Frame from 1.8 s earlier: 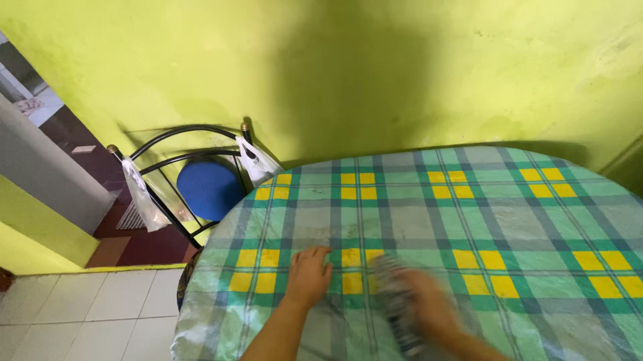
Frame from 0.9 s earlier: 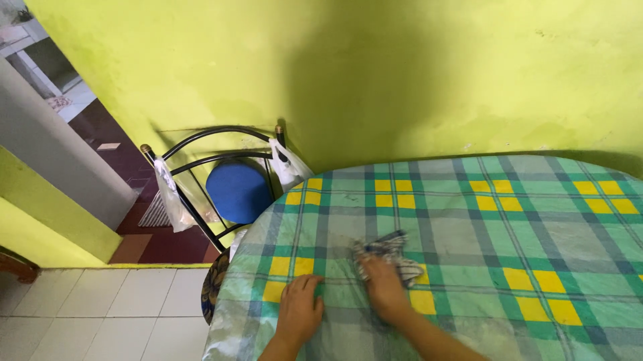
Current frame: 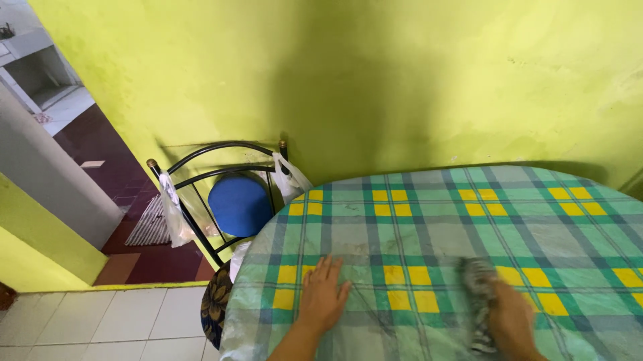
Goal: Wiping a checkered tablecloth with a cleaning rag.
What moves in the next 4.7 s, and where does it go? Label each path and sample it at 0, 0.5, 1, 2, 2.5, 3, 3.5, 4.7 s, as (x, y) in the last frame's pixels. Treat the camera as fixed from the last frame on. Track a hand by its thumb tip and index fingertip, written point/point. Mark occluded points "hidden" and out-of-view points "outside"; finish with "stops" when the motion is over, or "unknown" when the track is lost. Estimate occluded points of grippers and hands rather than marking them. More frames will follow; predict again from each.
blue and white checkered rag: (483, 299) (386, 255) (408, 269) (460, 303) (317, 334) outside (389, 326) (297, 308)
left hand: (349, 284)/(339, 259) (353, 269)/(342, 245) (323, 289)/(311, 264) (314, 307)/(298, 283) (287, 323)/(272, 299) (276, 326)/(261, 301) (320, 324)/(307, 295) (238, 300)/(240, 300)
right hand: (495, 298)/(488, 276) (382, 275)/(381, 252) (291, 335)/(283, 307) (451, 312)/(465, 285) outside/(306, 331) outside (397, 332)/(403, 296) (326, 320)/(306, 293)

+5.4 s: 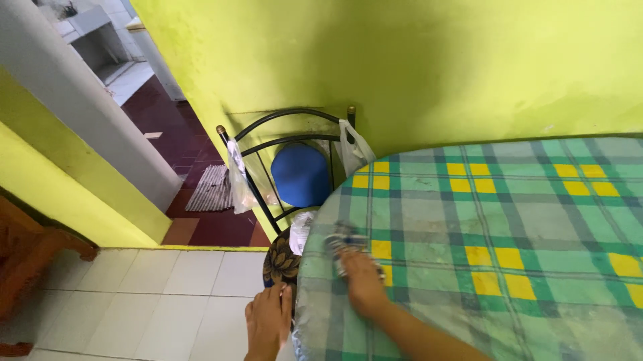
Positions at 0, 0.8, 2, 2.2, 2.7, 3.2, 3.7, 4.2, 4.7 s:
blue and white checkered rag: (351, 252) (414, 336) outside outside outside outside outside outside outside
left hand: (288, 288)/(283, 287) (388, 270)/(371, 245) outside/(429, 328) outside/(440, 338) outside outside outside outside outside
right hand: (351, 271)/(345, 248) (451, 359)/(425, 330) outside outside outside outside outside outside outside

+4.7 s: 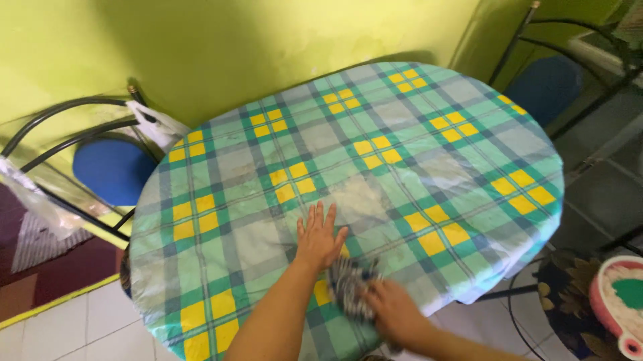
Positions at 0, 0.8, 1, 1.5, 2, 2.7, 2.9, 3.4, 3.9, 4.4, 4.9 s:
blue and white checkered rag: (353, 287) (446, 209) (419, 250) (427, 208) (459, 178) (459, 204) (493, 149) (482, 199) (472, 182) (461, 164) (524, 124)
left hand: (345, 228)/(332, 201) (374, 211)/(358, 188) (384, 210)/(368, 189) (408, 185)/(395, 166) (416, 170)/(398, 149) (436, 162)/(418, 140) (432, 164)/(414, 142) (422, 166)/(404, 147) (428, 154)/(411, 133) (452, 132)/(435, 112) (485, 121)/(472, 96)
right hand: (377, 317)/(358, 290) (460, 229)/(444, 201) (437, 267)/(426, 254) (440, 205)/(424, 198) (476, 194)/(456, 179) (469, 199)/(458, 195) (506, 151)/(486, 136) (497, 219)/(485, 204) (460, 220)/(448, 207) (469, 170)/(451, 158) (533, 133)/(517, 117)

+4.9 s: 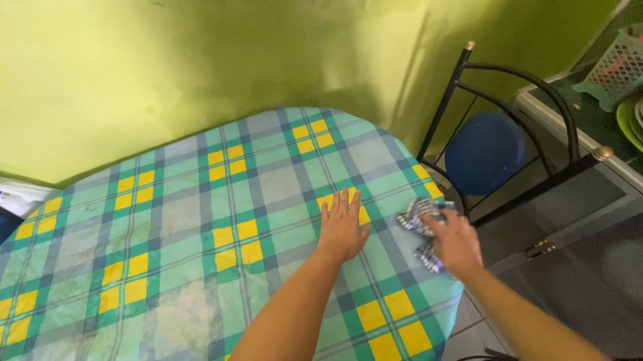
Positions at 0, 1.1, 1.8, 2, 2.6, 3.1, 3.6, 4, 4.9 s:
blue and white checkered rag: (427, 228) (384, 197) (340, 211) (335, 218) (417, 164) (313, 189) (325, 163) (398, 147) (307, 181)
left hand: (368, 227)/(355, 191) (330, 216)/(317, 194) (309, 218)/(291, 195) (310, 224)/(291, 200) (297, 228)/(277, 208) (302, 219)/(279, 192) (287, 250)/(265, 216) (274, 258)/(250, 223) (282, 218)/(260, 199)
right hand: (436, 242)/(420, 217) (389, 214)/(373, 196) (340, 230)/(330, 214) (331, 252)/(312, 235) (413, 169)/(404, 152) (317, 212)/(301, 193) (324, 178)/(313, 161) (398, 153)/(399, 138) (308, 198)/(297, 178)

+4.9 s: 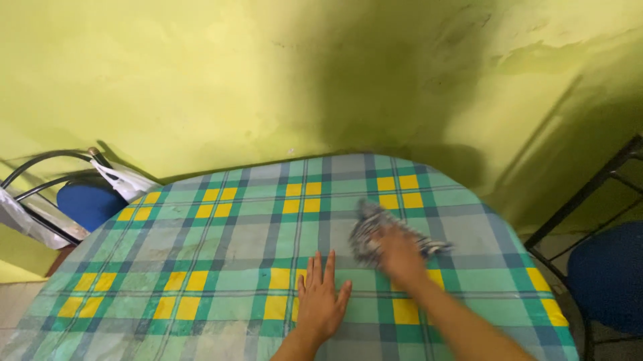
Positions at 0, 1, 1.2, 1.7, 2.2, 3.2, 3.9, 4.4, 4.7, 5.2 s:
blue and white checkered rag: (385, 239) (375, 274) (346, 287) (518, 291) (379, 265) (438, 187) (513, 262) (369, 326) outside outside
left hand: (348, 283)/(329, 253) (319, 300)/(303, 263) (318, 307)/(305, 266) (313, 310)/(301, 268) (313, 299)/(298, 262) (315, 296)/(300, 258) (308, 270)/(285, 240) (308, 297)/(285, 265) (292, 322)/(271, 288) (268, 350)/(249, 309)
right hand: (382, 258)/(374, 233) (373, 295)/(373, 278) (349, 322)/(335, 299) (503, 308)/(502, 280) (385, 278)/(382, 258) (433, 196)/(435, 177) (499, 271)/(504, 246) (363, 360)/(351, 325) outside outside

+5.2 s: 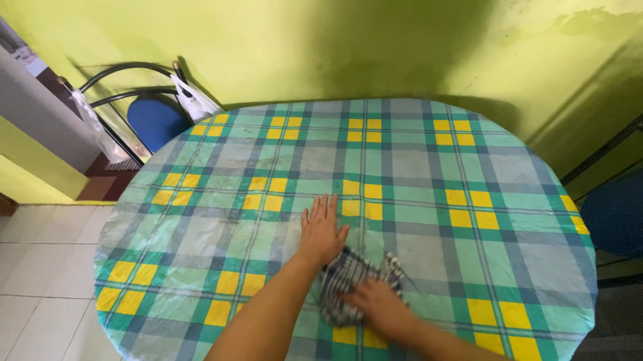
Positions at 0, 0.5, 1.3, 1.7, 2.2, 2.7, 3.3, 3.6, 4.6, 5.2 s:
blue and white checkered rag: (357, 286) (418, 243) (391, 266) (334, 313) (353, 280) (339, 341) (354, 260) (359, 305) (561, 265) (430, 290)
left hand: (346, 227)/(331, 194) (331, 246)/(319, 211) (317, 257)/(308, 219) (319, 254)/(311, 216) (321, 251)/(312, 217) (319, 253)/(311, 220) (332, 256)/(321, 223) (340, 259)/(329, 228) (372, 263)/(359, 231) (357, 269)/(342, 237)
right hand: (364, 312)/(340, 294) (424, 259)/(414, 231) (384, 295)/(371, 270) (327, 339)/(329, 334) (348, 306)/(336, 275) outside/(328, 345) (351, 286)/(339, 257) (368, 334)/(351, 303) (552, 273)/(557, 248) (430, 322)/(412, 295)

